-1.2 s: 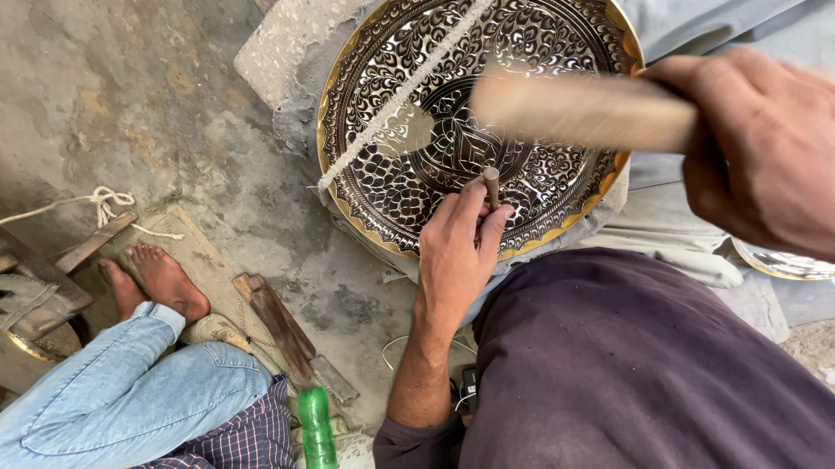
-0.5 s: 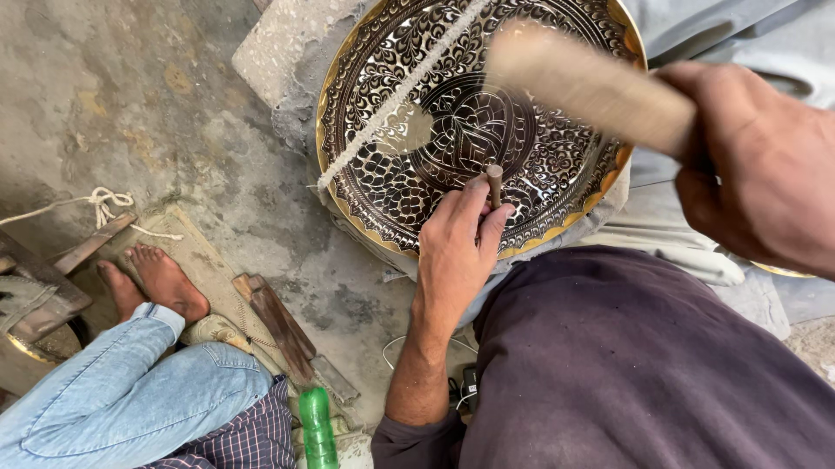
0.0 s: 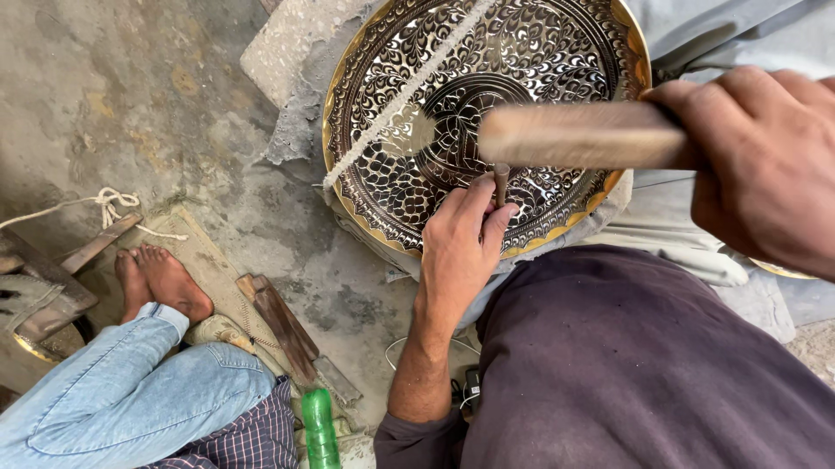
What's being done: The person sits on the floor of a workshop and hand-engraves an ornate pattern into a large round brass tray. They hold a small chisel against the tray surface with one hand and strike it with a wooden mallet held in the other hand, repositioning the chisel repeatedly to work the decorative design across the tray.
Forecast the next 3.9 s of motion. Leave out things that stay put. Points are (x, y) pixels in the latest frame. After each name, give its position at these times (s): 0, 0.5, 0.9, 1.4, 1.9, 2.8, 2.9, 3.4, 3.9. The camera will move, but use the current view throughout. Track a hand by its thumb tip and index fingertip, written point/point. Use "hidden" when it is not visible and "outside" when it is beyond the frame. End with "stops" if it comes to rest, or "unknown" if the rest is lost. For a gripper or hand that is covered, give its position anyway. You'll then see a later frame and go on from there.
wooden mallet stick: (600, 135) (603, 146) (567, 90) (610, 83) (564, 133) (560, 136) (560, 105) (572, 138) (573, 132)
small metal chisel: (501, 186) (503, 191) (479, 186) (481, 193) (483, 194) (486, 196) (483, 189) stops
left hand: (511, 207)/(495, 178) (512, 201)/(497, 176) (504, 199)/(483, 187) (501, 202)/(483, 184) (502, 199)/(482, 193) (505, 200)/(485, 196) (505, 200)/(485, 196) (507, 201)/(484, 177) (503, 198)/(482, 173)
right hand: (697, 149)/(664, 91) (698, 133)/(673, 88) (672, 118)/(633, 51) (724, 84)/(676, 37) (669, 116)/(632, 62) (671, 132)/(631, 73) (671, 131)/(634, 69) (679, 128)/(650, 71) (697, 121)/(663, 69)

